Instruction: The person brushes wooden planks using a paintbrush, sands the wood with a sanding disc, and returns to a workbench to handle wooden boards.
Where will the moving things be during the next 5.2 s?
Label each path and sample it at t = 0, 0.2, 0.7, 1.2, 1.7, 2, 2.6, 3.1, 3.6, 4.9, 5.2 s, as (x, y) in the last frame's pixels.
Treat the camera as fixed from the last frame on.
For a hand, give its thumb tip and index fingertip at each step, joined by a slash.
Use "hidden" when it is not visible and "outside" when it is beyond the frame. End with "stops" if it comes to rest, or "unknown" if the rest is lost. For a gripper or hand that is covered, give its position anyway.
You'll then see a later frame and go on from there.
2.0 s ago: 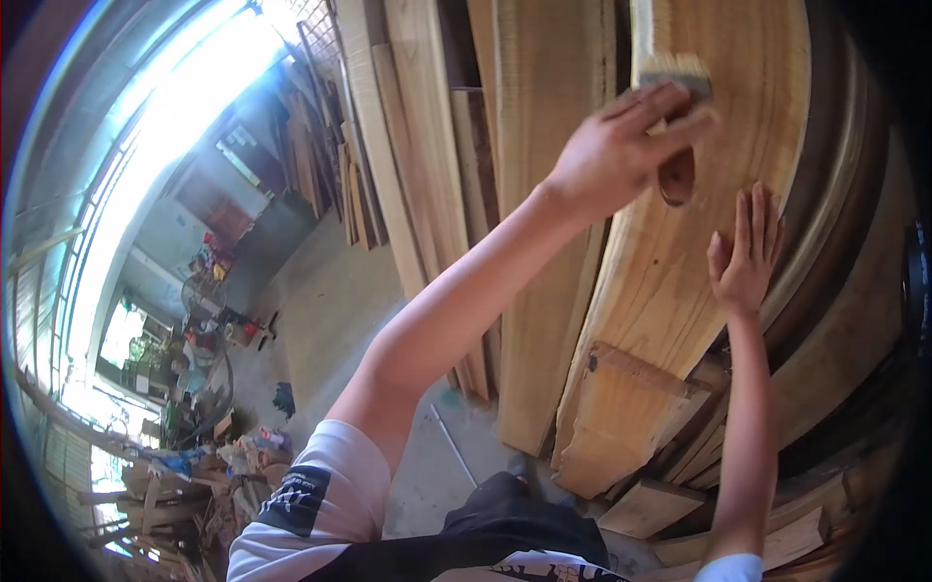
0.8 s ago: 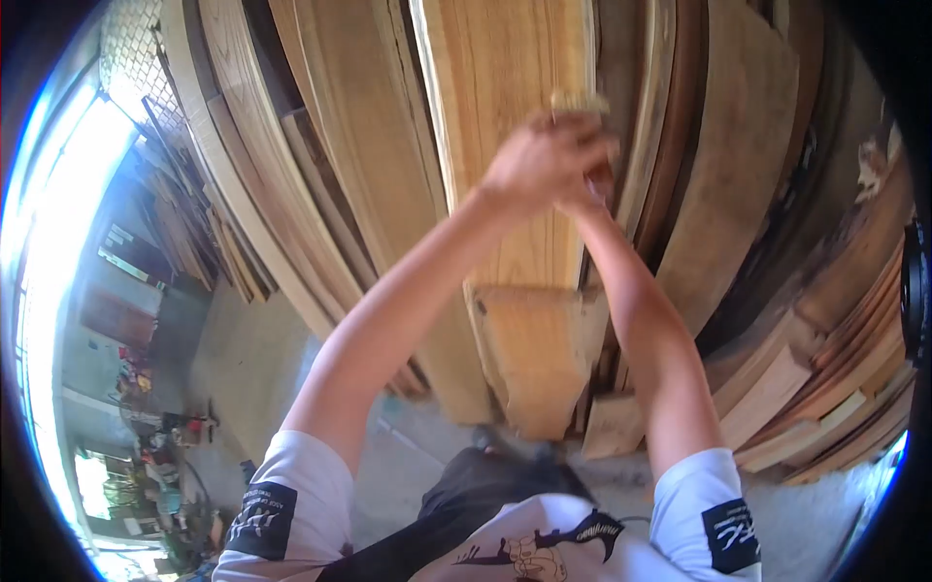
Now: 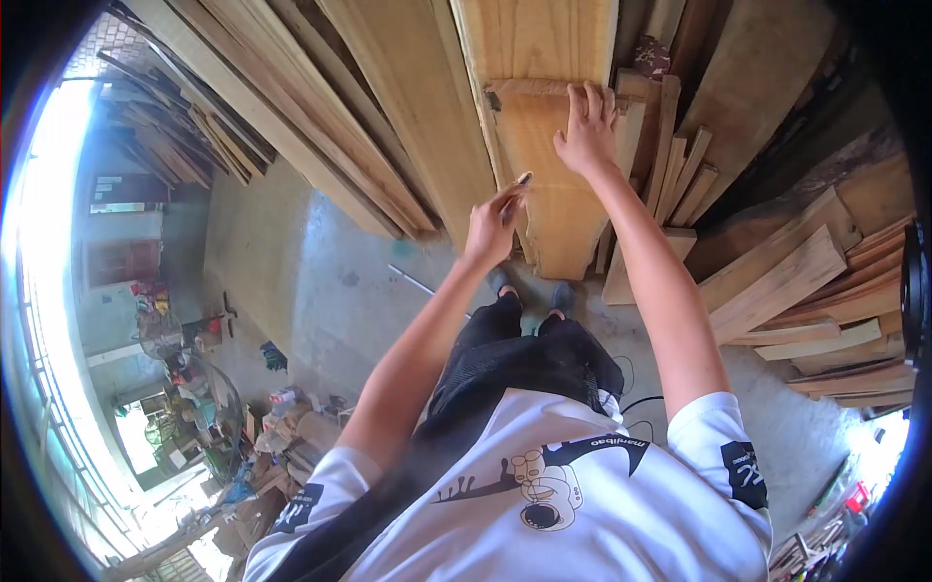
wooden-handled paintbrush: (515, 194) (511, 115) (437, 188) (459, 246) (455, 282) (464, 328) (430, 377) (537, 395) (559, 393) (543, 333) (537, 328)
short live-edge wooden plank: (553, 178) (553, 178) (553, 183) (550, 227) (522, 273) (546, 328) (535, 348) (649, 380) (651, 381) (624, 350) (613, 314)
left hand: (520, 202)/(527, 187) (527, 147)/(533, 120) (429, 189)/(431, 176) (434, 237)/(444, 232) (436, 268)/(450, 255) (449, 313)/(463, 307) (413, 368)/(421, 362) (529, 387)/(532, 381) (545, 384)/(548, 376) (589, 312)/(583, 325) (583, 302)/(580, 317)
right hand: (564, 128)/(572, 82) (576, 130)/(569, 89) (564, 160)/(560, 112) (545, 224)/(565, 183) (543, 309)/(552, 268) (531, 368)/(530, 331) (532, 404)/(529, 368) (706, 455)/(709, 435) (722, 461)/(725, 445) (636, 408)/(652, 388) (627, 385)/(642, 371)

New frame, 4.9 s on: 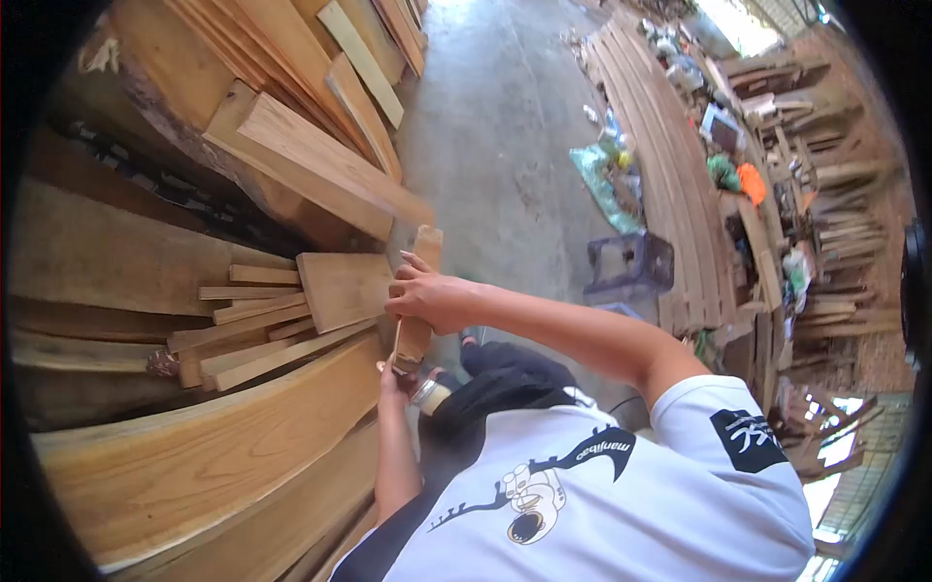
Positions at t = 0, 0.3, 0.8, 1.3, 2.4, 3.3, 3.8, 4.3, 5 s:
wooden-handled paintbrush: (424, 388) (424, 393) (432, 409) (403, 442) (384, 380) (377, 395) (382, 393) (379, 397) (385, 386)
short live-edge wooden plank: (417, 298) (396, 320) (401, 348) (381, 375) (404, 322) (399, 345) (403, 337) (407, 332) (428, 300)
left hand: (389, 354)/(404, 352) (384, 360)/(399, 358) (387, 386)/(398, 381) (373, 443)/(383, 438) (377, 373)/(375, 368) (375, 387)/(373, 381) stops
right hand: (426, 322)/(398, 319) (406, 345)/(386, 338) (418, 397)/(382, 372) (424, 320)/(393, 320) (429, 284)/(409, 271) (415, 328)/(390, 326) (411, 320)/(394, 310) (420, 295)/(389, 304) (451, 260)/(425, 246)

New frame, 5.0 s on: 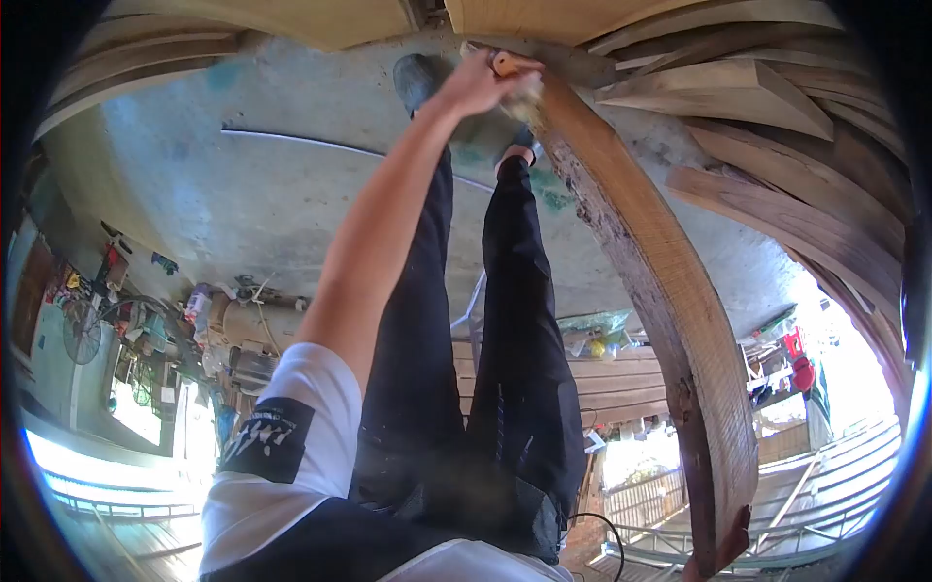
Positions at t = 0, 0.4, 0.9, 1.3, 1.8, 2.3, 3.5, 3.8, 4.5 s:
wooden-handled paintbrush: (517, 81) (576, 146) (566, 166) (618, 252) hidden hidden (755, 442) (757, 558) (775, 346)
short live-edge wooden plank: (655, 269) (657, 267) (676, 282) (688, 323) hidden hidden outside outside outside
left hand: (533, 76)/(537, 63) (608, 151)/(608, 135) (587, 172)/(598, 153) (626, 259)/(646, 236) unknown
right hand: (713, 526)/(743, 511) (707, 536)/(734, 521) (710, 548)/(741, 534) (704, 567)/(740, 551) unknown

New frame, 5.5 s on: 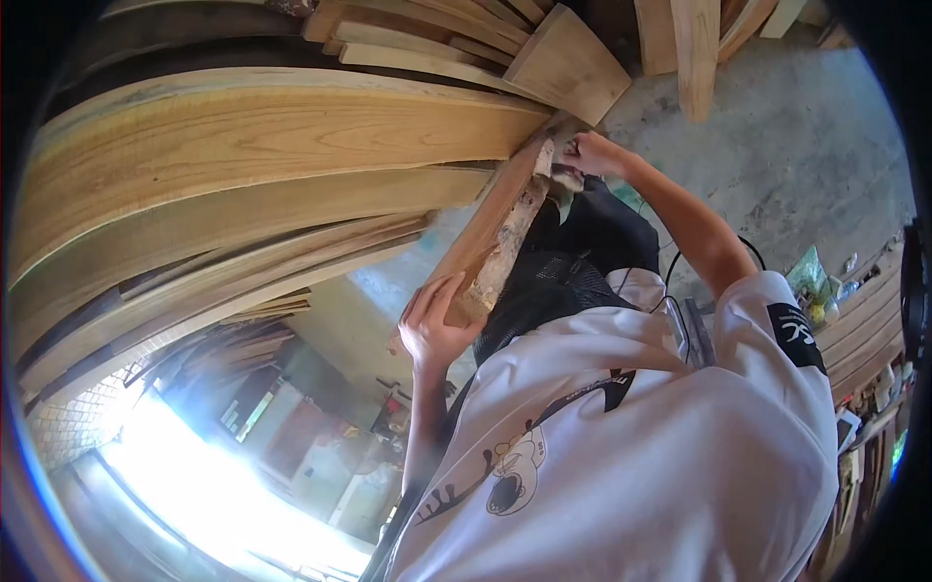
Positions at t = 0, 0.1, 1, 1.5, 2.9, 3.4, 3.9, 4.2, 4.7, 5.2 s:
wooden-handled paintbrush: (565, 167) (563, 161) (512, 217) (507, 216) (423, 295) (420, 281) (433, 258) (462, 209) (479, 181) (496, 160)
short live-edge wooden plank: (492, 237) (495, 236) (479, 268) (483, 264) (415, 306) (401, 300) (419, 274) (437, 249) (438, 247) (435, 257)
left hand: (478, 313)/(459, 276) (479, 311)/(461, 274) (484, 303)/(458, 274) (480, 310)/(454, 282) (384, 377)/(370, 366) (367, 366)/(354, 356) (368, 367)/(353, 354) (361, 355)/(347, 345) (352, 344)/(339, 336) (354, 341)/(341, 330)
right hand: (562, 158)/(578, 157) (564, 154)/(577, 161) (539, 179)/(537, 200) (518, 178)/(523, 191) (417, 294)/(434, 289) (427, 273)/(435, 272) (446, 244)/(455, 244) (470, 214)/(480, 213) (482, 193)/(491, 194) (495, 148)/(503, 144)

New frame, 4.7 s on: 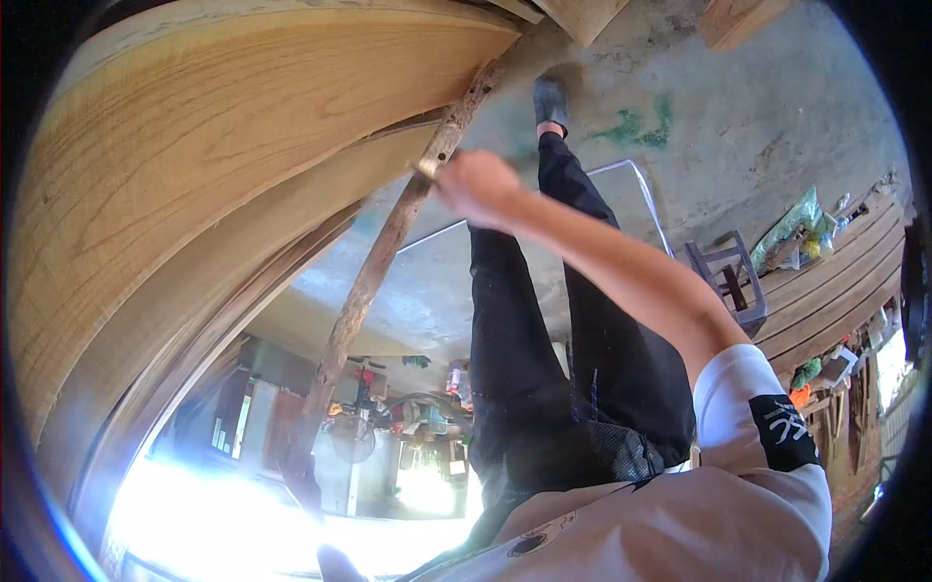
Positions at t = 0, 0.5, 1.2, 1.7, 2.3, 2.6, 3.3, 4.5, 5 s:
wooden-handled paintbrush: (433, 170) (453, 119) (502, 77) (312, 468) (660, 381) (660, 343) (705, 172) hidden hidden
short live-edge wooden plank: (379, 259) (376, 273) (379, 259) (323, 386) (321, 416) (321, 400) (257, 284) (197, 141) (197, 141)
left hand: (313, 457)/(293, 449) (315, 460)/(292, 450) (311, 461)/(288, 448) (304, 478)/(276, 465) (314, 550)/(273, 543) outside/(237, 579) unknown
right hand: (443, 194)/(460, 191) (451, 99)/(462, 87) (505, 83)/(521, 74) (327, 461)/(346, 437) (670, 370)/(683, 373) (676, 335)/(685, 334) (721, 172)/(722, 180) unknown

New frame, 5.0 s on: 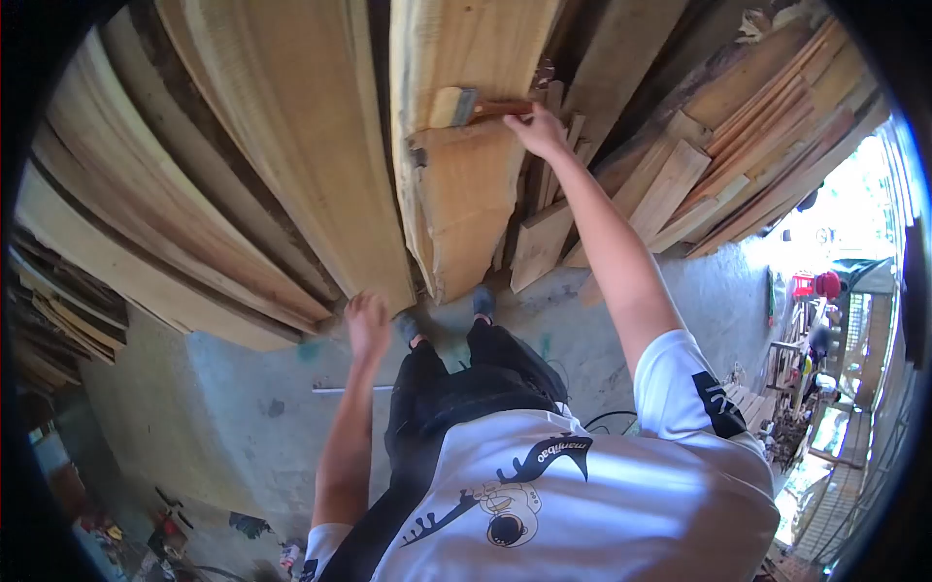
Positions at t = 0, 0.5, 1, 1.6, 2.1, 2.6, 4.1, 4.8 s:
wooden-handled paintbrush: (481, 108) (509, 109) (509, 109) (494, 96) (558, 101) (548, 78) (553, 55) (565, 46)
small dark reddish wood piece: (543, 73) (543, 73) (543, 73) (538, 80) (558, 83) (592, 85) (622, 306) (618, 317)
left hand: (384, 305)/(382, 297) (516, 126)/(536, 90) (507, 129)/(511, 92) (493, 113)/(498, 91) (582, 83)/(555, 89) (570, 78)/(554, 94) (568, 76)/(543, 70) (573, 71)/(555, 50)
right hand: (507, 117)/(535, 105) (546, 132)/(559, 117) (528, 75)/(543, 74) (541, 92)/(543, 86) (561, 88)/(559, 95) (593, 89)/(585, 92) (622, 310)/(619, 315) (618, 320)/(614, 324)

